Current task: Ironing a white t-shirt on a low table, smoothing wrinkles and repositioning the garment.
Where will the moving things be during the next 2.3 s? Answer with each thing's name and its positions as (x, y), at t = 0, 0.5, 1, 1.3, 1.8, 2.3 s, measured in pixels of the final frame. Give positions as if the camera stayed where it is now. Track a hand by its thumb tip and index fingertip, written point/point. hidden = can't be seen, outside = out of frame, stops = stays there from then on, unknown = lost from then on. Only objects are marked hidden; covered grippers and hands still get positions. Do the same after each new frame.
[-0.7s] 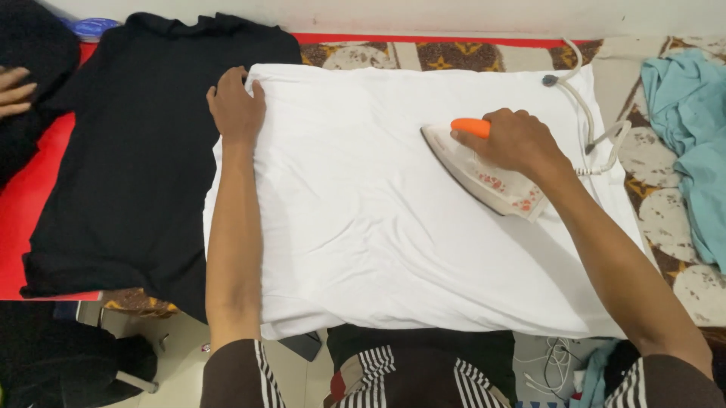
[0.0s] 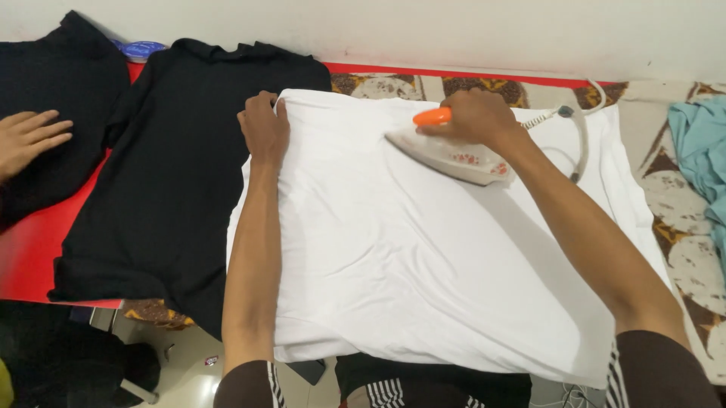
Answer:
white iron with orange handle: (454, 151) (419, 122) (423, 129) (421, 126) (428, 157) (515, 145)
left hand: (281, 103)/(278, 102) (277, 100)/(282, 79) (321, 108)/(306, 90) (321, 106)/(306, 89) (323, 108)/(309, 91) (328, 109)/(313, 92)
right hand: (423, 132)/(447, 127) (384, 109)/(409, 91) (399, 133)/(414, 119) (395, 119)/(414, 116) (401, 152)/(411, 147) (487, 109)/(518, 107)

